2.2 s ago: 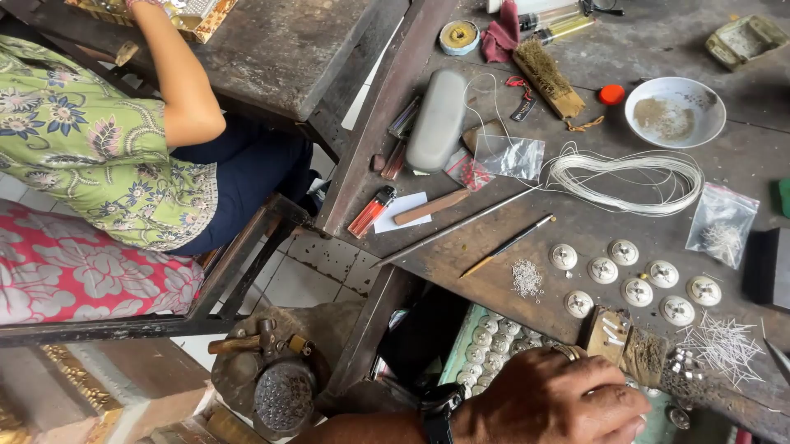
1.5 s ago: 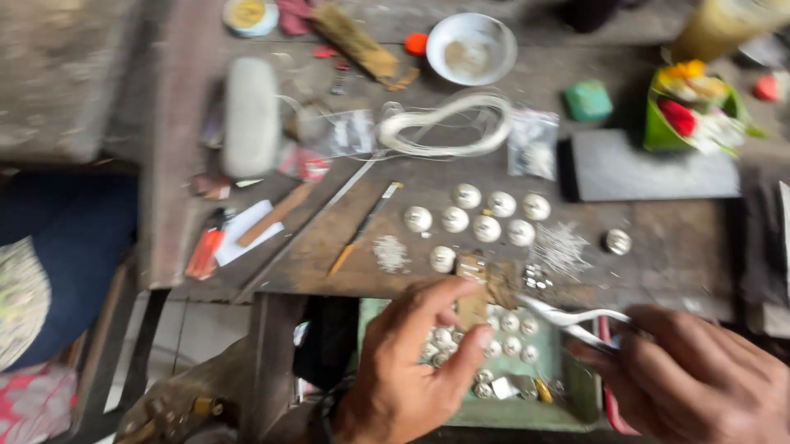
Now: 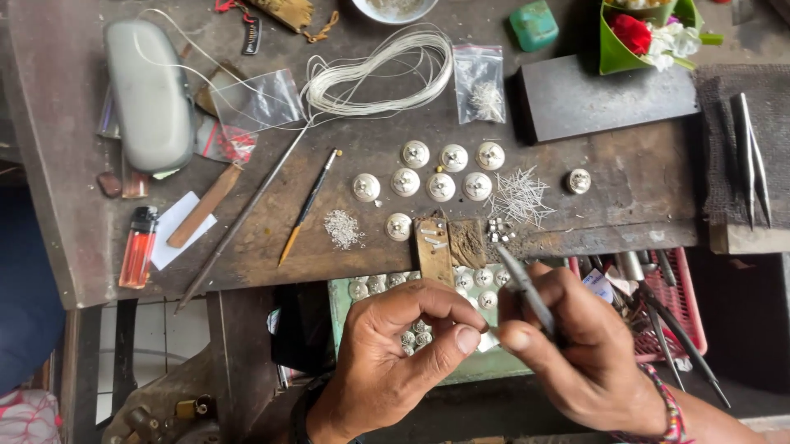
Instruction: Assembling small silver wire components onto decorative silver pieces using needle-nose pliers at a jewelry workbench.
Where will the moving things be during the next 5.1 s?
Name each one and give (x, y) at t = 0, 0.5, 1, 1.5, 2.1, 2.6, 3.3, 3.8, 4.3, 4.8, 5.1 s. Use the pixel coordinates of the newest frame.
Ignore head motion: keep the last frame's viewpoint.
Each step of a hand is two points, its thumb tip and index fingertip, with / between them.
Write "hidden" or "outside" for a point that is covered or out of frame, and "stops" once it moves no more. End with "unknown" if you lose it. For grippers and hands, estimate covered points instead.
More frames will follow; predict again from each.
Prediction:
needle-nose pliers: (523, 284) (474, 333) (469, 334) (467, 334) (470, 329) (467, 336) (470, 342) (470, 334) (469, 340) (473, 332) (475, 328)
small silver wire piece: hidden (440, 309) (436, 310) (436, 313) (433, 311) (430, 317) (436, 328) (434, 319) (433, 325) (438, 315) (439, 315)
left hand: (472, 332)/(476, 328) (425, 310)/(435, 302) (419, 318)/(431, 307) (420, 320)/(431, 311) (416, 322)/(424, 313) (409, 324)/(420, 320) (416, 335)/(428, 327) (412, 338)/(420, 326) (413, 334)/(424, 327) (427, 326)/(438, 314) (427, 325)/(441, 312)
right hand: (518, 335)/(534, 337) (509, 352)/(517, 383) (504, 351)/(514, 387) (501, 362)/(514, 388) (470, 358)/(480, 344) (492, 363)/(476, 398) (486, 375)/(504, 388) (471, 366)/(479, 355) (494, 368)/(491, 410) (478, 363)/(491, 362) (475, 357)/(489, 338)

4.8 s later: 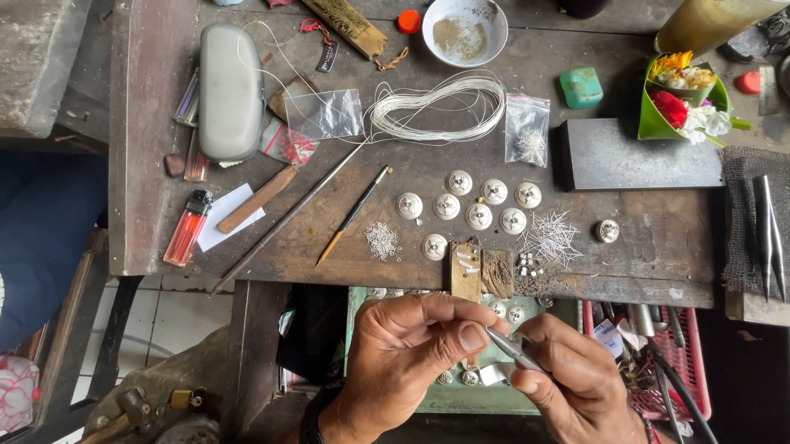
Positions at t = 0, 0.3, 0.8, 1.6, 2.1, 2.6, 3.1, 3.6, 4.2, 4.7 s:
needle-nose pliers: (513, 350) (514, 348) (513, 349) (546, 357) (543, 358) (526, 353) (519, 352) (516, 355) (516, 355) (512, 347)
small silver wire piece: (486, 328) (486, 328) (483, 326) (501, 342) (501, 340) (494, 332) (490, 331) (487, 334) (487, 334) (481, 325)
left hand: (483, 334)/(492, 325) (485, 333)/(495, 324) (481, 330)/(492, 324) (487, 334)/(510, 334) (494, 348)/(508, 332) (492, 336)/(500, 326) (478, 328)/(500, 327) (479, 326)/(496, 332) (479, 327)/(497, 331) (473, 320)/(486, 321)
right hand: (521, 379)/(526, 382) (514, 374)/(524, 360) (527, 379)/(528, 384) (580, 384)/(589, 397) (571, 384)/(579, 399) (549, 385)/(543, 395) (544, 387)/(542, 397) (539, 389)/(543, 399) (537, 388)/(538, 396) (533, 382)/(532, 388)

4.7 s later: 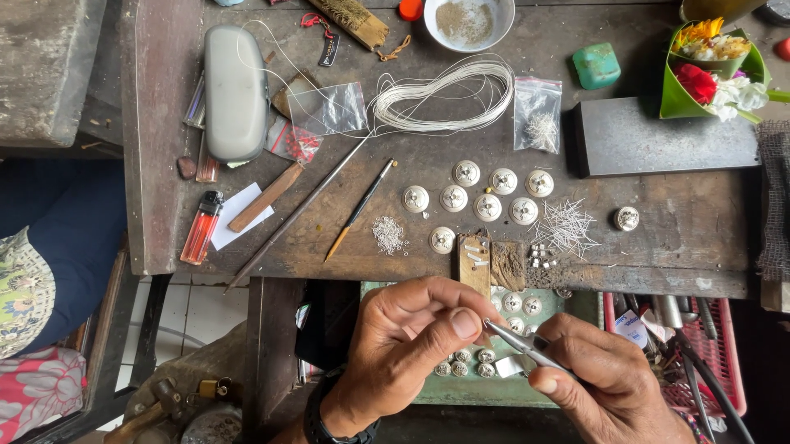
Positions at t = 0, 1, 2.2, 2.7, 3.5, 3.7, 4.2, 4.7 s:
needle-nose pliers: (520, 344) (508, 346) (518, 356) (516, 355) (504, 354) (504, 357) (498, 349) (506, 341)
small silver wire piece: (485, 322) (478, 322) (485, 330) (483, 328) (477, 327) (476, 329) (465, 325) (474, 312)
left hand: (473, 318)/(489, 318) (466, 310)/(482, 319) (468, 318)/(482, 319) (468, 318)/(478, 317) (461, 320)/(466, 313) (458, 334)/(468, 314) (452, 308)/(470, 325) (457, 304)/(472, 315)
right hand: (540, 380)/(541, 386) (538, 379)/(508, 409) (559, 380)/(570, 428) (551, 382)/(550, 442) (522, 393)/(523, 416) (526, 396)/(516, 422) (513, 385)/(515, 396) (517, 377)/(514, 384)

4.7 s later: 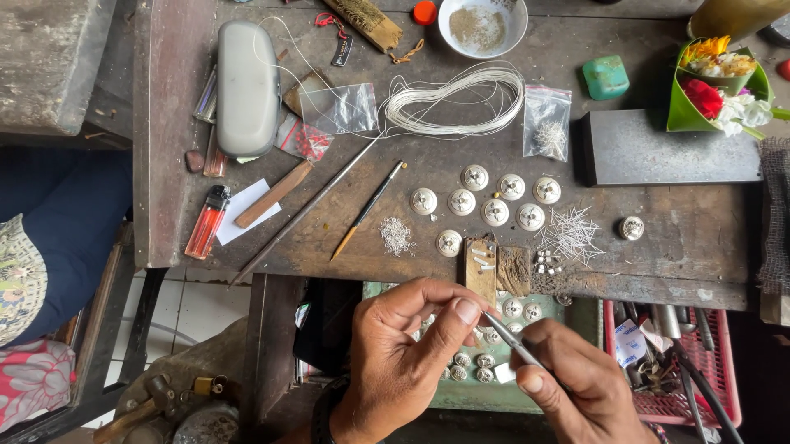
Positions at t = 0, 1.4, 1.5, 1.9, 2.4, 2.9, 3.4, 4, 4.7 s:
needle-nose pliers: (513, 342) (511, 338) (512, 338) (512, 335) (512, 335) (514, 337) (517, 340) (522, 357) (547, 368)
left hand: (471, 302)/(484, 315) (470, 302)/(483, 310) (470, 301)/(483, 312) (472, 300)/(481, 311) (468, 296)/(484, 311) (473, 296)/(489, 313) (483, 308)/(493, 317) (399, 240)/(404, 234) (380, 248)/(396, 235)
right hand: (526, 377)/(521, 385) (525, 374)/(518, 375) (525, 373)/(525, 376) (521, 371)/(526, 373) (521, 370)/(522, 369) (527, 373)/(531, 372) (528, 376)/(530, 382) (538, 397)/(544, 394) (563, 411)/(590, 425)

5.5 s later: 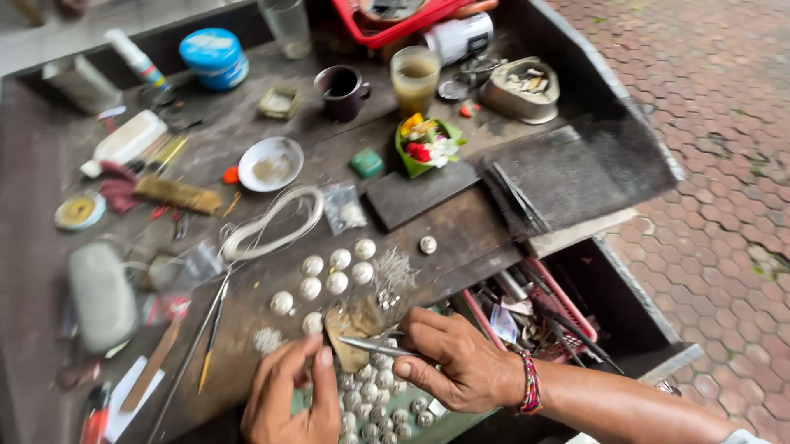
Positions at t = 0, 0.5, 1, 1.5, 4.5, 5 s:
needle-nose pliers: (374, 345) (409, 264) (435, 268) (435, 268) (376, 306) (355, 357)
left hand: (318, 349)/(318, 337) (373, 351)/(378, 342) (364, 333)/(367, 330) (366, 334)/(370, 328) (372, 388)/(378, 404) (291, 357)/(304, 351)
right hand: (401, 364)/(418, 357) (423, 279)/(451, 278) (454, 278)/(487, 279) (455, 280)/(488, 279) (406, 318)/(398, 333) (364, 359)/(395, 382)

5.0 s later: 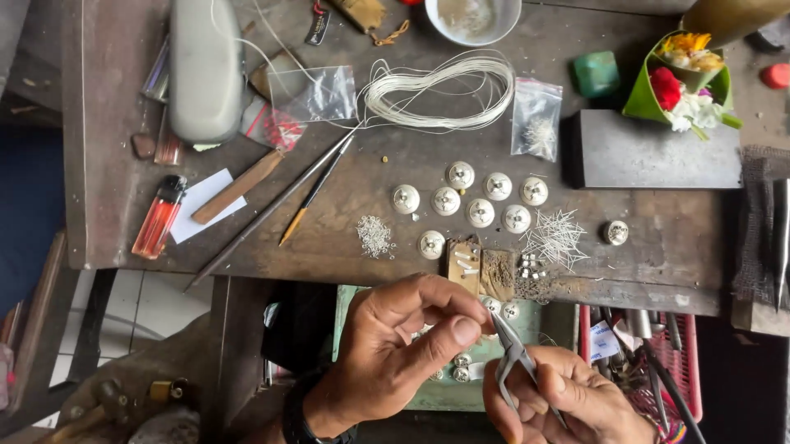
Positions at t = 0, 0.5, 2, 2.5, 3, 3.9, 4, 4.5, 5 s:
needle-nose pliers: (512, 345) (499, 356) (498, 353) (500, 352) (504, 356) (503, 353) (503, 355) (505, 356) (508, 349)
small silver wire piece: (490, 313) (475, 326) (473, 328) (474, 329) (477, 337) (476, 331) stops
right hand: (547, 372)/(548, 404) (533, 379)/(534, 417) (498, 384)/(498, 367) (527, 387)/(504, 416) (521, 393)/(521, 410) (519, 390)/(514, 405) (531, 392)/(509, 423) (517, 393)/(514, 396) (508, 376)/(518, 355)

